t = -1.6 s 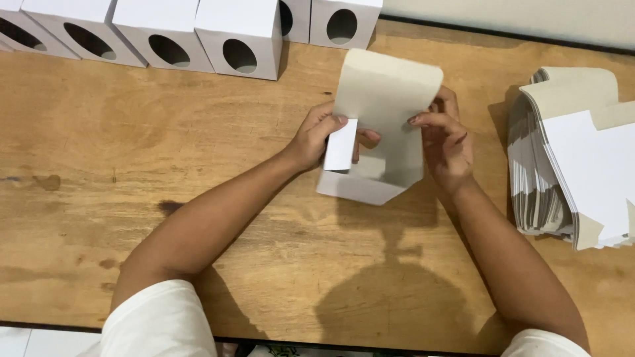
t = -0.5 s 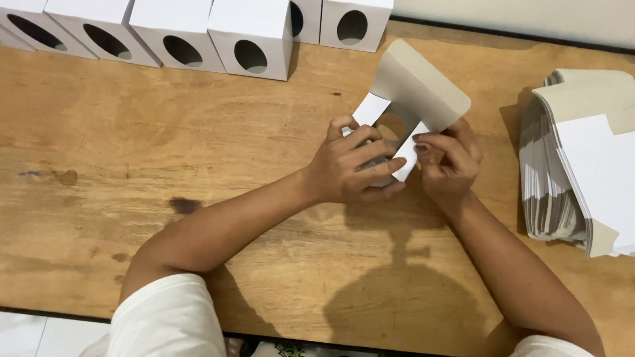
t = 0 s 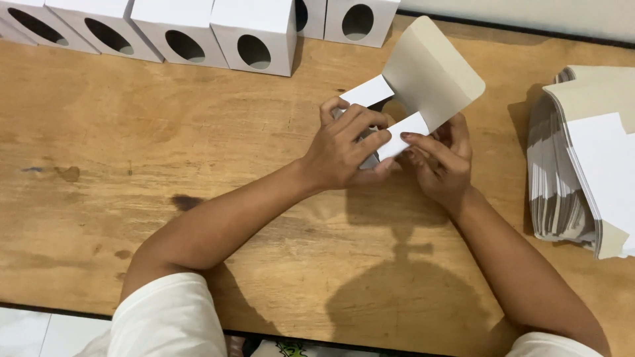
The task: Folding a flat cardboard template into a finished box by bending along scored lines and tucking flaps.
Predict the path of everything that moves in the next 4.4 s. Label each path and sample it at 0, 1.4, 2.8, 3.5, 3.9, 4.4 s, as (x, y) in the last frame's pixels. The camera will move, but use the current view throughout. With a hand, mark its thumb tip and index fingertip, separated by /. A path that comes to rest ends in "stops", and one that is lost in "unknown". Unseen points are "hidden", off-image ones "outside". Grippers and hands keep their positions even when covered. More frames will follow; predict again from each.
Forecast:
left hand: (398, 159)/(393, 136) (400, 158)/(390, 150) (398, 162)/(388, 155) (408, 172)/(399, 155) (382, 136)/(373, 114) (356, 107)/(366, 64)
right hand: (414, 145)/(408, 136) (407, 143)/(411, 143) (430, 122)/(423, 132) (432, 124)/(423, 128) (439, 126)/(425, 124) (438, 126)/(424, 116)

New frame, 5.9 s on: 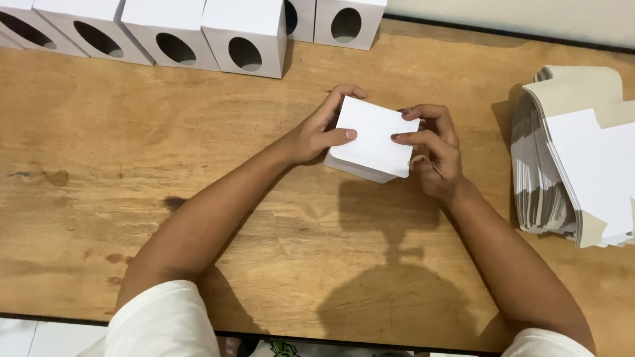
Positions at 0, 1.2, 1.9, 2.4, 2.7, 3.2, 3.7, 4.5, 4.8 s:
white cardboard box with oval window: (373, 139) (376, 145) (376, 143) (375, 145) (372, 144) (376, 128) (378, 124) (385, 123) (384, 121)
left hand: (356, 137)/(364, 98) (376, 155)/(380, 146) (366, 145)/(373, 141) (363, 149)/(374, 143) (360, 147)/(374, 141) (337, 109)/(364, 95) (347, 110)/(361, 87) (340, 106)/(368, 93) (347, 106)/(367, 89)
right hand: (419, 160)/(395, 140) (387, 147)/(389, 142) (396, 142)/(397, 134) (397, 144)/(394, 135) (397, 142)/(393, 133) (400, 161)/(406, 115) (397, 163)/(403, 126) (419, 152)/(418, 114) (419, 151)/(431, 107)

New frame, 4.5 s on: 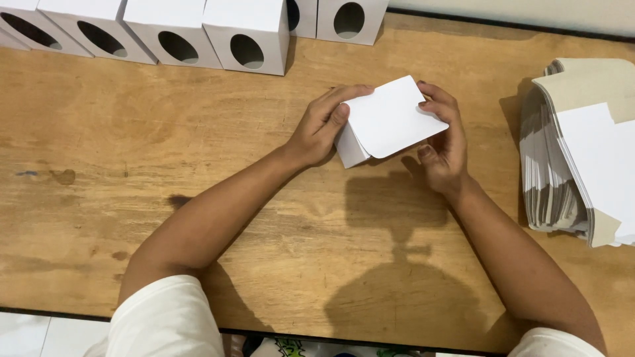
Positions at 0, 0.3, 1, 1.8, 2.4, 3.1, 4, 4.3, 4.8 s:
white cardboard box with oval window: (389, 120) (387, 117) (387, 108) stops
left hand: (343, 103)/(371, 89) (349, 103)/(370, 85) (371, 139)/(378, 107) (376, 145)/(385, 120) stops
right hand: (424, 149)/(422, 110) (424, 148)/(436, 103) (412, 128)/(403, 126) (403, 132)/(402, 123) (401, 130)/(400, 119) stops

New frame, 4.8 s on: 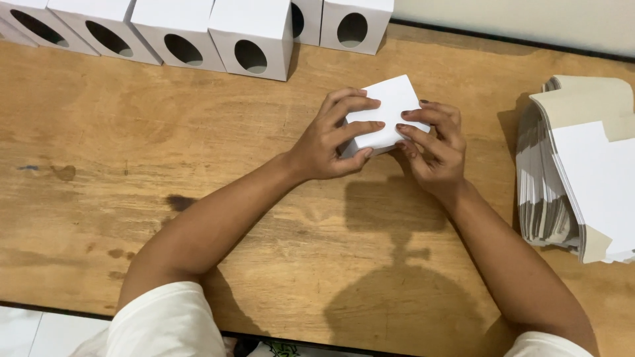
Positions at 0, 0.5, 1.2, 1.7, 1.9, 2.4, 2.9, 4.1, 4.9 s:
white cardboard box with oval window: (384, 117) (382, 123) (381, 123) (382, 121) (383, 120) (385, 119) (394, 126) (387, 117) (396, 86)
left hand: (372, 152)/(383, 128) (377, 152)/(382, 133) (376, 149)/(383, 139) (377, 148)/(381, 140) (379, 149)/(384, 140) (377, 159)/(378, 109) (375, 166)/(379, 109) (376, 156)/(384, 118) (368, 141)/(376, 90)
right hand: (398, 140)/(396, 127) (390, 144)/(390, 125) (399, 144)/(391, 129) (395, 140)/(392, 131) (390, 139)/(388, 133) (398, 137)/(405, 128) (402, 138)/(408, 138) (416, 137)/(415, 128) (432, 125)/(423, 117)

